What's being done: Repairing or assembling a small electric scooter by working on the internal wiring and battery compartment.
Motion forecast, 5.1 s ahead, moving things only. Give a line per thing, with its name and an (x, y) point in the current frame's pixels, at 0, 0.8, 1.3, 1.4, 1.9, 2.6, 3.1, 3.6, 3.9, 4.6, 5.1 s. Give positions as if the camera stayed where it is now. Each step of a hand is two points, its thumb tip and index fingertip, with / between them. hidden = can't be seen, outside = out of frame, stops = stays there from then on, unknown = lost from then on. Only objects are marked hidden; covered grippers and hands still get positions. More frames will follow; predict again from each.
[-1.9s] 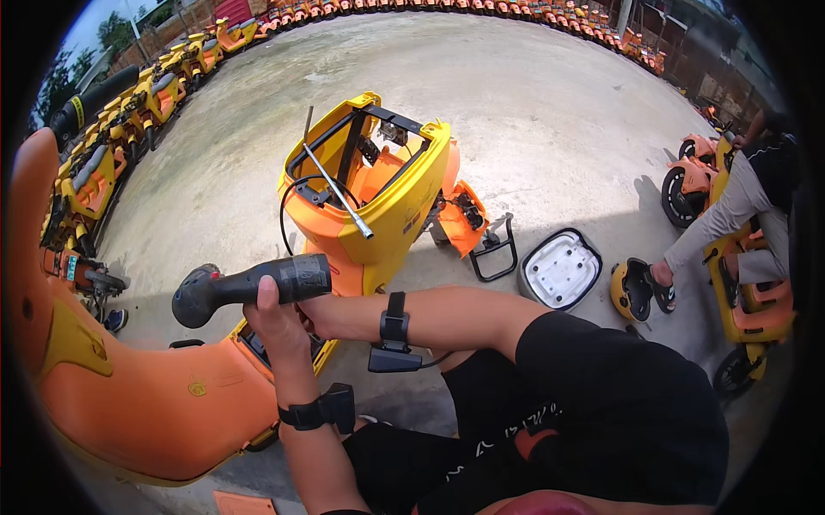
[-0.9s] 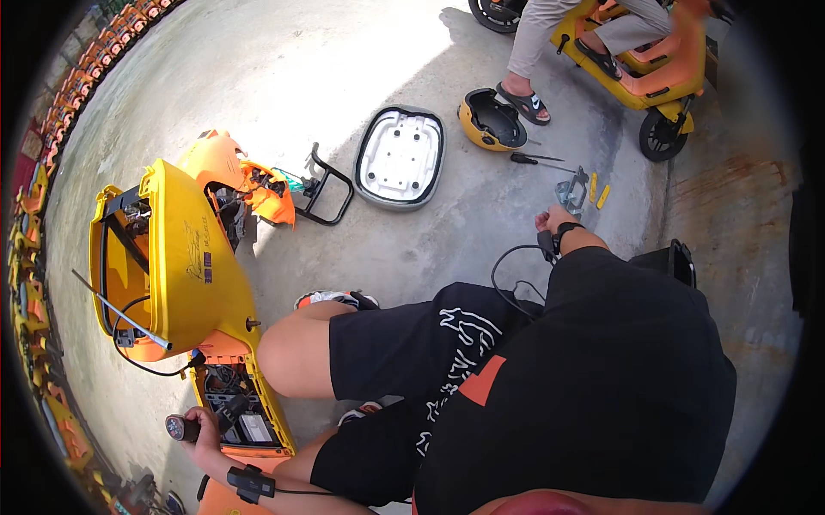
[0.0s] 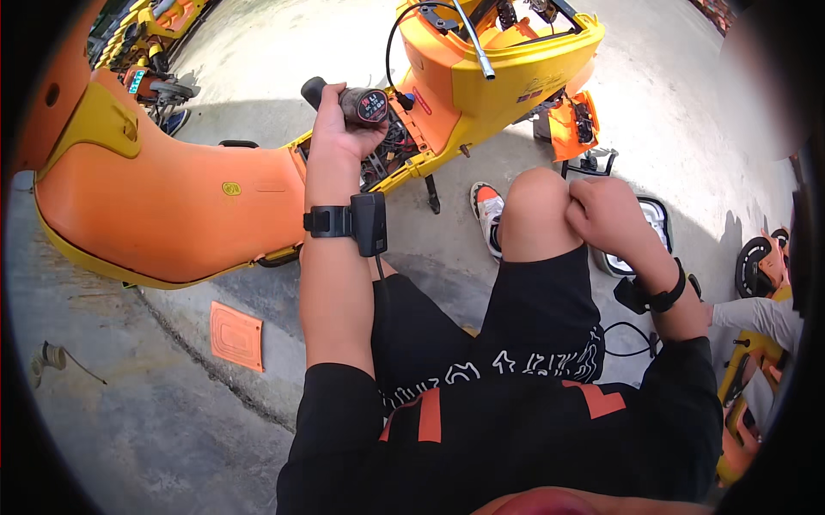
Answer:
blue cordless drill: (348, 103) (395, 126) (422, 88) (422, 92) (440, 87) (420, 96) (412, 102) (394, 110) (385, 126) (361, 122) (378, 121)
short screwdriver bit: hidden (313, 110) (345, 53) (349, 54) (375, 47) (355, 73) (348, 87) (313, 97) (293, 102) (248, 115) (254, 93)
left hand: (342, 82)/(357, 93) (406, 162)/(401, 156) (372, 201)/(373, 219) (368, 203)/(377, 211) (368, 183)/(380, 180) (371, 182)/(380, 176) (366, 184)/(376, 182) (333, 127)/(362, 125) (254, 120)/(290, 100) (238, 94)/(246, 102) (240, 73)/(252, 71)
right hand: (573, 200)/(572, 197) (381, 113)/(370, 114) (408, 68)/(390, 72) (407, 68)/(389, 72) (427, 63)/(410, 67) (407, 70)/(391, 81) (393, 75)/(385, 88) (373, 96)/(363, 105) (371, 112)/(357, 118) (353, 107)/(341, 116) (369, 93)/(338, 110)

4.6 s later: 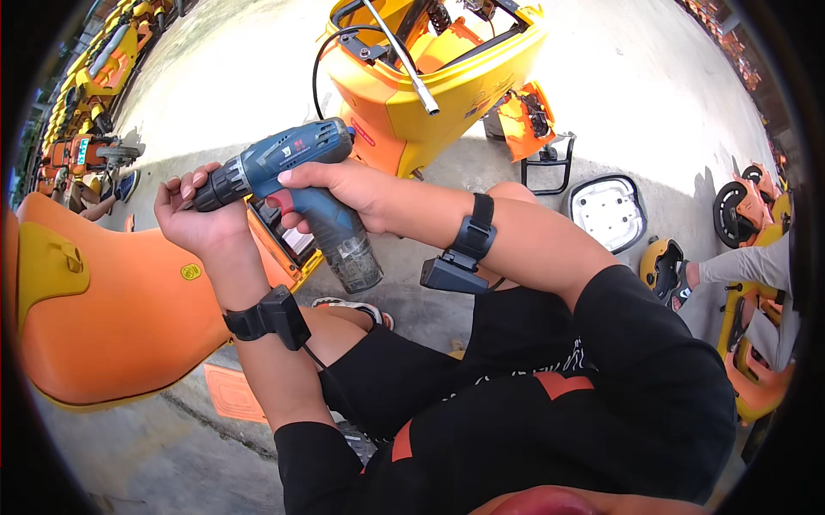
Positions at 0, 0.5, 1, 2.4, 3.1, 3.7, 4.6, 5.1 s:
blue cordless drill: (299, 187) (314, 192) (305, 211) (275, 216) (269, 263) (338, 322) (329, 288) (367, 294)
short screwdriver bit: (181, 210) (178, 193) (171, 201) hidden hidden hidden hidden hidden
left hand: (166, 184)/(176, 192) (157, 172)/(168, 167) (171, 155)/(186, 167) (266, 234)/(286, 230) (328, 244)/(340, 223) (380, 323)/(374, 275) (333, 288)/(337, 287) (382, 267)/(381, 272)
right hand: (285, 178)/(276, 185) (297, 164)/(270, 185) (302, 187)/(278, 208) (263, 203)/(276, 188) (341, 193)/(292, 219) (608, 250)/(600, 246) (559, 415)/(554, 417) (514, 392)/(522, 385)

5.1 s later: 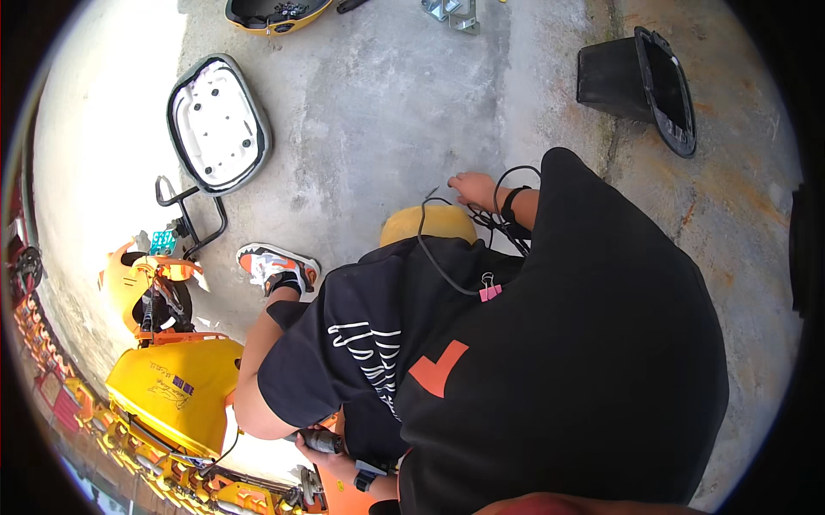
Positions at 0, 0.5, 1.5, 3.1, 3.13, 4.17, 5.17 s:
blue cordless drill: (316, 439) (314, 438) (247, 453) (263, 465) (265, 465) (254, 466) (265, 465)
metal driver bit: (432, 192) (368, 278) (215, 501) hidden hidden hidden hidden
left hand: (298, 435)/(304, 426) (328, 438)/(324, 431) (267, 450)/(259, 460) (286, 446)/(271, 449) (287, 446)/(271, 449) (272, 446)/(253, 451) (289, 448)/(274, 453)
right hand: (461, 198)/(453, 187) (434, 180)/(436, 177) (217, 505)/(211, 498) (252, 500)/(257, 493) (251, 499)/(255, 492) (245, 495)/(235, 487) (245, 486)/(244, 485)

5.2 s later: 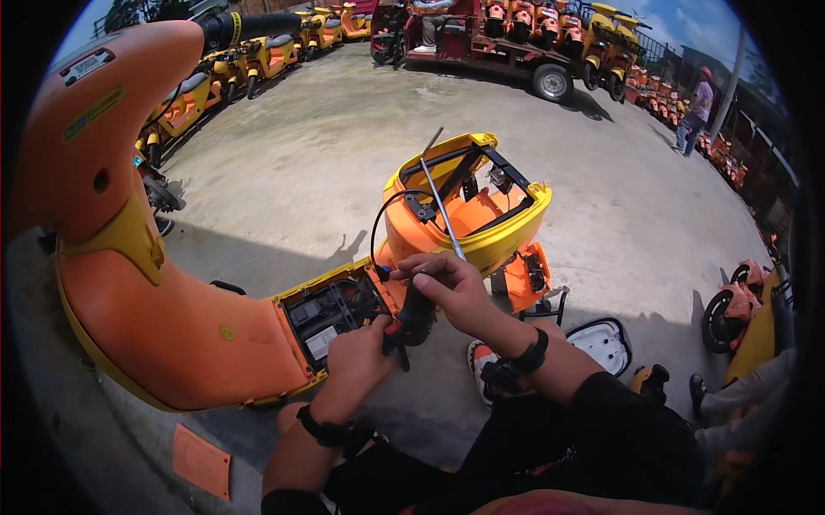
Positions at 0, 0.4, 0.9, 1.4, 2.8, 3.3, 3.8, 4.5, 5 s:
blue cordless drill: (410, 323) (421, 324) (425, 324) (422, 324) (398, 296) (386, 289) (411, 297) (397, 359) (395, 355)
metal driver bit: hidden (436, 280) (438, 281) (440, 282) (365, 243) (318, 246) (317, 305) (347, 305) (356, 303)
left hand: (391, 355)/(387, 326) (399, 360)/(397, 325) (399, 355)/(399, 327) (393, 355)/(396, 324) (396, 344)/(376, 311) (413, 331)/(375, 307) (384, 320)/(343, 279) (389, 306)/(365, 293) (390, 302)/(367, 292)
right hand: (421, 279)/(416, 275) (433, 291)/(428, 267) (431, 280)/(422, 275) (441, 284)/(430, 271) (422, 285)/(423, 261) (402, 300)/(378, 307) (426, 295)/(403, 312) (394, 333)/(386, 371) (388, 346)/(389, 359)

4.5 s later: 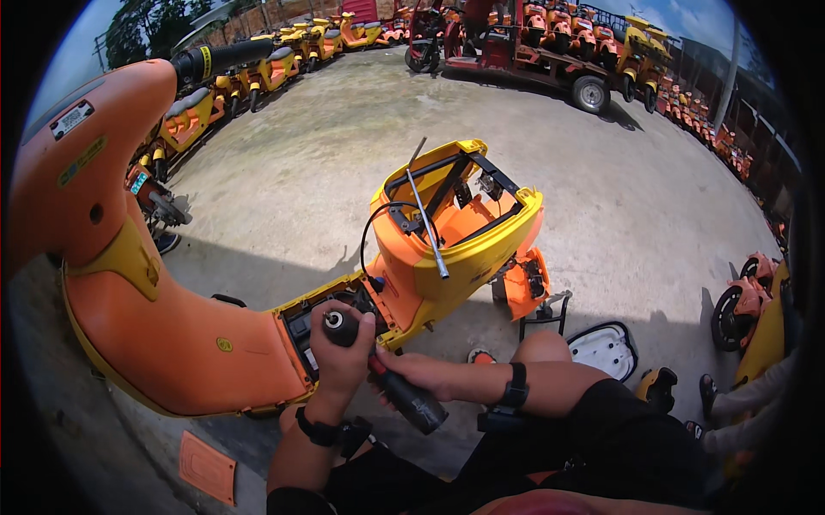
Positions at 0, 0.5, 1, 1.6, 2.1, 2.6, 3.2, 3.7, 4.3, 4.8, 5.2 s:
metal driver bit: (331, 318) (342, 316) (365, 315) (371, 317) (365, 317) (366, 322) (364, 318) hidden hidden hidden hidden
left hand: (371, 319)/(347, 307) (371, 316)/(349, 306) (384, 319)/(366, 309) (388, 321)/(370, 310) (385, 322)/(366, 311) (388, 324)/(370, 313) (392, 320)/(371, 311) (378, 310)/(371, 297) (362, 308)/(371, 311) (354, 311)/(364, 312) (358, 312)/(358, 310)
right hand: (379, 345)/(373, 382) (373, 358)/(378, 370) (380, 369)/(388, 353) (377, 376)/(382, 352) (376, 376)/(381, 352) (376, 373)/(375, 342) (377, 371)/(370, 341) (376, 377)/(383, 354) stops

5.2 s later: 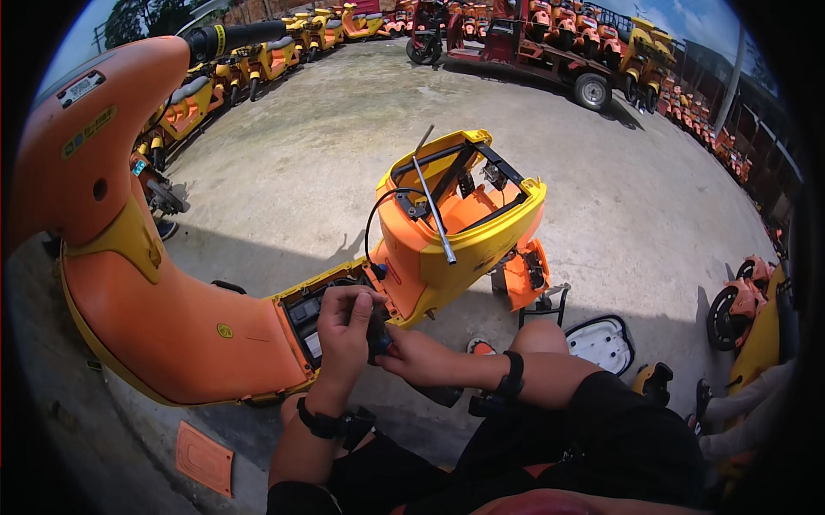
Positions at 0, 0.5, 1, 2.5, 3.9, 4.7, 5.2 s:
metal driver bit: hidden hidden (361, 304) (342, 298) (331, 300) (330, 298) hidden
left hand: (366, 296)/(365, 294) (357, 292)/(374, 297) (391, 301)/(366, 280) (367, 283)/(350, 275) (358, 285)/(347, 282) (357, 285)/(349, 280) (368, 284)/(354, 275)
right hand: (380, 364)/(382, 338) (380, 364)/(385, 340) (380, 362)/(380, 335) (380, 346)/(385, 354) (370, 349)/(377, 359) (371, 348)/(379, 363) (375, 341)/(382, 370)

